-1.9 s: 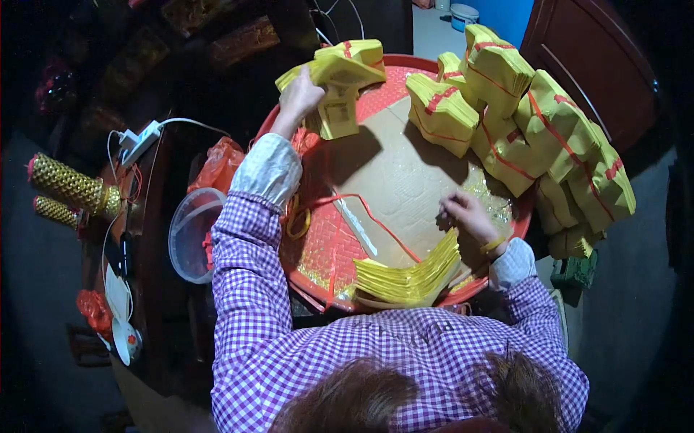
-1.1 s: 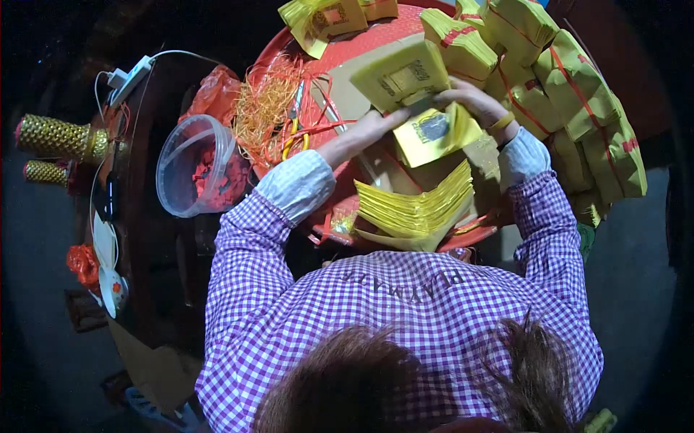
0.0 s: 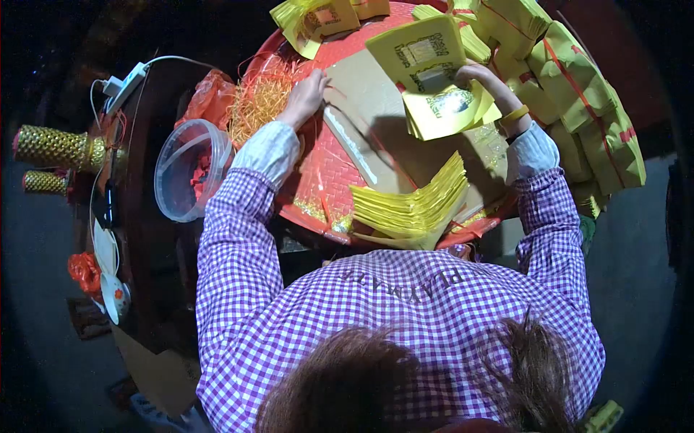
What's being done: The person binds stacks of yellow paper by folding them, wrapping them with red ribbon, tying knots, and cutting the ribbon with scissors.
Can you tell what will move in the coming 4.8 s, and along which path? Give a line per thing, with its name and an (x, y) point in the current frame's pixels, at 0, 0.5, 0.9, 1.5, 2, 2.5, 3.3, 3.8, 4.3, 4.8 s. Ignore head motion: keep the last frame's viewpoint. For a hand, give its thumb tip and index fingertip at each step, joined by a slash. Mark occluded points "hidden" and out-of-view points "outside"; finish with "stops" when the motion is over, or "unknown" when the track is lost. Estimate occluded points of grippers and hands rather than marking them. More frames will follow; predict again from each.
stack of printed yellow paper: (432, 79) (426, 90) (398, 105) (402, 85) (403, 117) (403, 155) (416, 178) (412, 157) (412, 145) (412, 109)
fanned stack of folded yellow paper: (412, 210) (412, 210) (412, 210) (412, 210) (412, 210) (412, 210) (417, 215) (417, 169) (417, 155) (413, 157)
looped red ribbon: (345, 111) (316, 95) stops
left hand: (328, 82)/(327, 83) (228, 41)/(217, 50) (371, 137)/(355, 88) (395, 124)/(378, 91) (379, 137)/(377, 113) (365, 176)/(371, 157) (364, 200)/(378, 181) (383, 177)/(364, 154) (384, 159)/(364, 129) (379, 176)/(367, 139)
right hand: (468, 75)/(453, 74) (450, 78)/(442, 70) (407, 93)/(391, 68) (414, 125)/(419, 79) (430, 130)/(423, 103) (445, 161)/(431, 145) (473, 196)/(447, 181) (446, 181)/(440, 167) (446, 167)/(451, 134) (440, 169)/(440, 133)

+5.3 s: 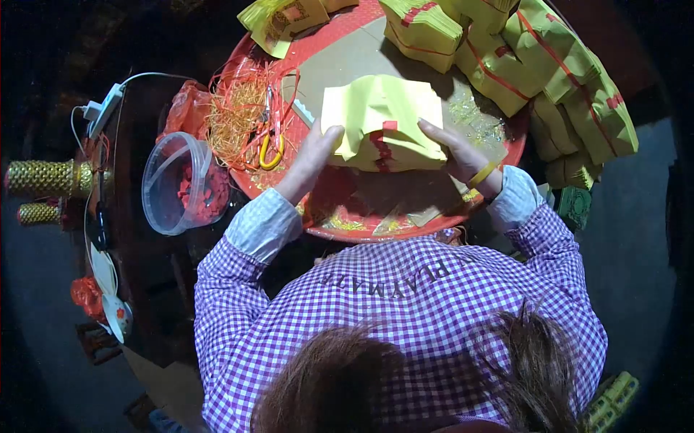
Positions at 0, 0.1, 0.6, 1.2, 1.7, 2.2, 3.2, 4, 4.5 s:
stack of printed yellow paper: (382, 121) (383, 122) (383, 124) (369, 131) (377, 132) (393, 135) (396, 129) (406, 170) (405, 169)
fanned stack of folded yellow paper: (383, 124) (383, 125) (386, 126) (370, 133) (379, 134) (395, 163) (396, 133) (406, 209) (407, 208)
left hand: (342, 129)/(331, 116) (337, 125)/(326, 110) (377, 91)/(374, 91) (349, 90)/(353, 91) (363, 99)/(356, 91) (363, 153)/(342, 119) (358, 132)/(356, 133) (356, 219)/(355, 179) (387, 170)/(381, 143)
right hand: (422, 130)/(412, 122) (420, 133)/(412, 124) (414, 134)/(414, 124) (407, 131)/(401, 126) (400, 125)/(403, 119) (428, 159)/(434, 121) (429, 129)/(419, 126) (437, 169)/(425, 146) (410, 187)/(391, 137)

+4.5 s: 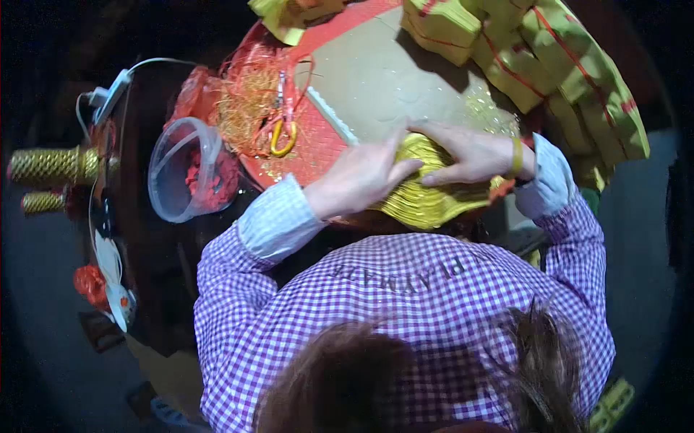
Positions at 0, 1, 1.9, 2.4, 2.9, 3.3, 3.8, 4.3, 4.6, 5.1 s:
stack of printed yellow paper: (425, 160) (406, 173) (410, 170) (408, 171) (425, 161) stops
long red ribbon: hidden hidden hidden hidden (285, 165) (294, 64) (435, 184) (466, 219) (485, 120) (403, 124)
scissors with yellow and orange handles: (281, 120) (281, 120) (236, 171) (378, 136) (369, 149) stops
left hand: (405, 160)/(399, 132) (326, 128)/(319, 125) (222, 180)/(225, 165) (361, 147)/(372, 126) (301, 71)/(302, 64) (314, 42)/(319, 51) (334, 210)/(340, 231) (320, 234)/(322, 244) (331, 148)/(328, 158) (400, 127)/(396, 131)
right hand: (427, 178)/(409, 127) (425, 174)/(426, 141) (419, 167)/(426, 146) (417, 166)/(422, 143) (425, 135)/(417, 116) (437, 99)/(416, 89) (547, 141)/(516, 142) (518, 197)/(510, 204) (478, 122)/(475, 133) (414, 119)/(408, 131)

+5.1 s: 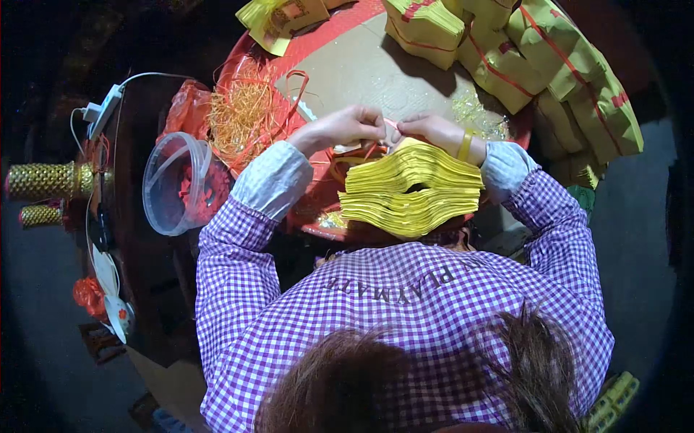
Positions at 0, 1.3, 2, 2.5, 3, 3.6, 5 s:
long red ribbon: (388, 132) (388, 116) (399, 131) (408, 143) (405, 147) (393, 152) (395, 155)
left hand: (385, 135)/(381, 139) (394, 131)/(395, 132) (384, 158)/(385, 159) (400, 140)/(402, 140) (389, 151)/(391, 153) (386, 142)/(387, 145) (393, 156)/(396, 157)
right hand: (399, 126)/(394, 138) (399, 136)/(398, 147) (419, 148)/(423, 154) (420, 137)/(417, 139) (424, 135)/(422, 140) (402, 147)/(403, 150) (408, 148)/(408, 133)

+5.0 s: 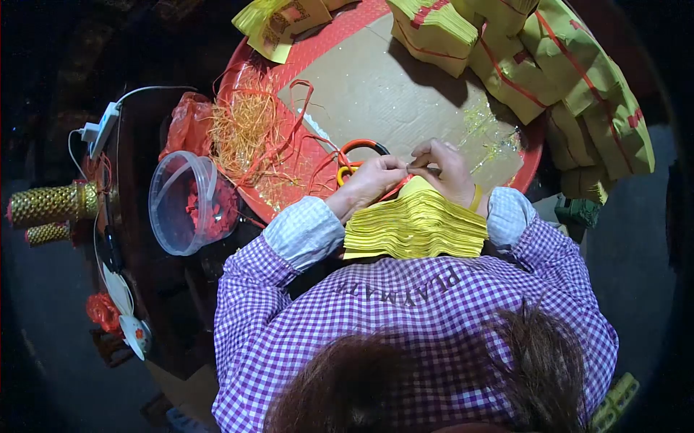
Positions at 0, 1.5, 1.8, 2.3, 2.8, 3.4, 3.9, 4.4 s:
stack of printed yellow paper: (416, 211) (420, 181) (416, 90) (410, 90) (393, 83) stops
fanned stack of folded yellow paper: (415, 238) (421, 193) (389, 87) (392, 92) (366, 84) stops
long red ribbon: (406, 173) (414, 164) (427, 154) (419, 207) (450, 153) (436, 108) (444, 105) (447, 106)
scissors with yellow and orange handles: (363, 161) (363, 161) (363, 161) (363, 161) (363, 161) (319, 195) (417, 204) (415, 168)
left hand: (404, 176)/(406, 177) (364, 172)/(380, 177) (393, 145)/(418, 153) (395, 62)/(382, 34) (352, 142)/(361, 132) (298, 215)/(298, 174) (409, 211)/(417, 222) (410, 180)/(417, 193)
right hand: (420, 168)/(419, 155) (467, 158)/(448, 149) (459, 78)/(444, 69) (411, 106)/(431, 73) (438, 115)/(440, 98) (434, 105)/(424, 100) (448, 106)/(441, 116) (456, 104)/(453, 115)

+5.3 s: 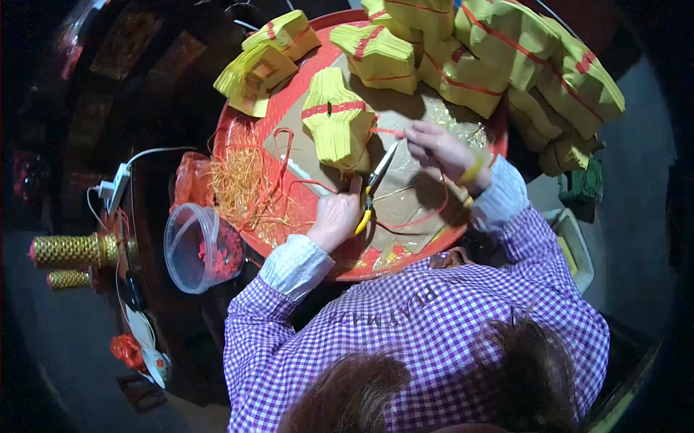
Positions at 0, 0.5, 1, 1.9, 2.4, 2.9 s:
long red ribbon: (399, 134) (309, 327) (295, 226) (232, 236) (232, 279) (232, 279)
left hand: (356, 204)/(345, 199) (357, 212)/(343, 203) (303, 268)/(318, 265) (207, 184)/(204, 184) (150, 276)/(150, 269) (133, 280)/(129, 281)
right hand: (408, 136)/(406, 145) (302, 333)/(309, 347) (355, 79)/(308, 48) (371, 145)/(355, 134) (355, 202)/(345, 200) (358, 206)/(347, 203)

